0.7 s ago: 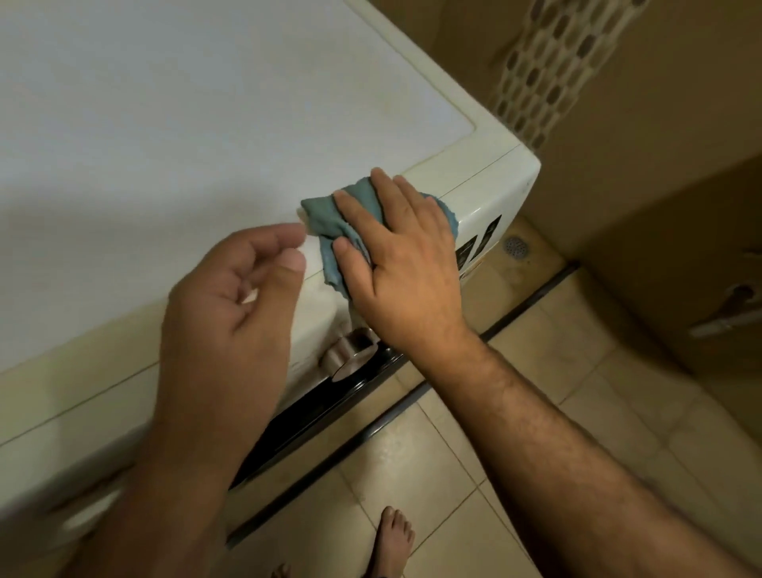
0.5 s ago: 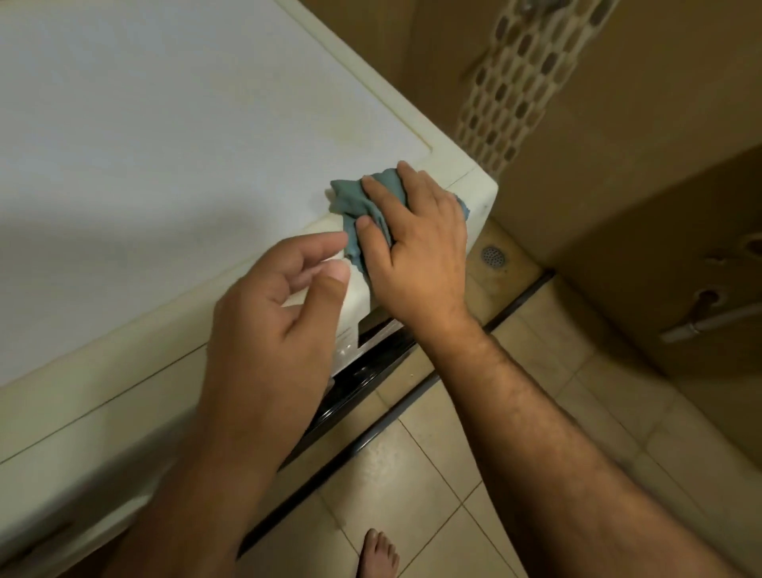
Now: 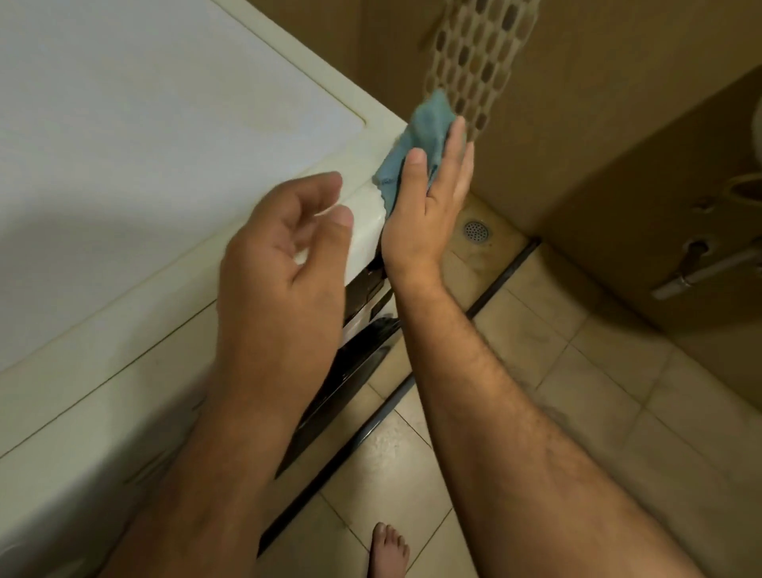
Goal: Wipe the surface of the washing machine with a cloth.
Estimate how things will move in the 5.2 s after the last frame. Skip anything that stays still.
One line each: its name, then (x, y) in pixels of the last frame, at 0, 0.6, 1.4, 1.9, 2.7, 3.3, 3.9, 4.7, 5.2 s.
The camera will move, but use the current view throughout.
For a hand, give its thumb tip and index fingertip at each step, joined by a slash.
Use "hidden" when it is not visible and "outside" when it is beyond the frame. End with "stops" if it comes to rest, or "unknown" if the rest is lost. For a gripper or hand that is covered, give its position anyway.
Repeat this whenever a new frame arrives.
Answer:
blue cleaning cloth: (417, 145) (364, 269) (363, 288) (207, 333) (246, 503) (280, 409) outside outside outside
left hand: (338, 205)/(344, 174) (286, 256)/(302, 216) (84, 285)/(115, 247) outside outside outside outside outside outside
right hand: (418, 153)/(456, 123) (347, 257)/(402, 261) (346, 273)/(386, 293) (152, 342)/(266, 289) (291, 476)/(282, 429) (279, 421)/(313, 378) outside/(37, 538) outside outside

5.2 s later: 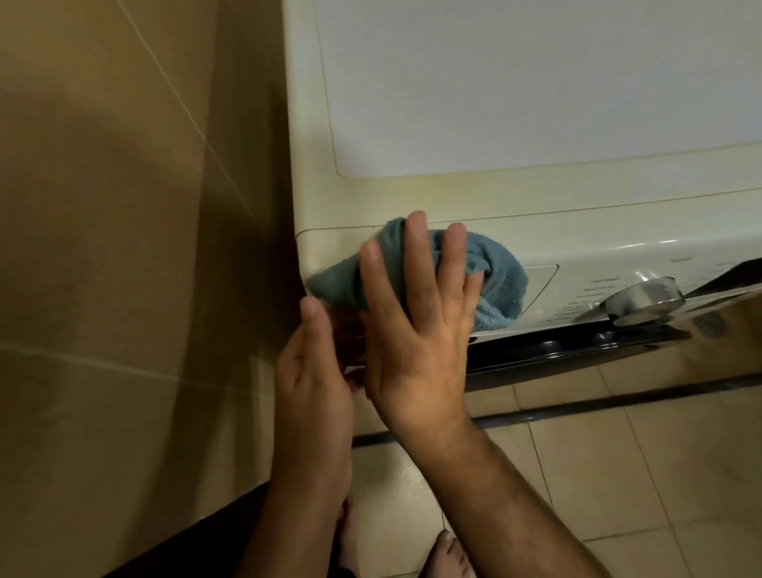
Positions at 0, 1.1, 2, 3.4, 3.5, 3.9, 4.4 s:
blue cleaning cloth: (423, 274) (458, 349) hidden hidden hidden hidden hidden
left hand: (310, 302)/(361, 287) (437, 349)/(453, 347) unknown
right hand: (365, 297)/(378, 235) (468, 364)/(466, 347) unknown

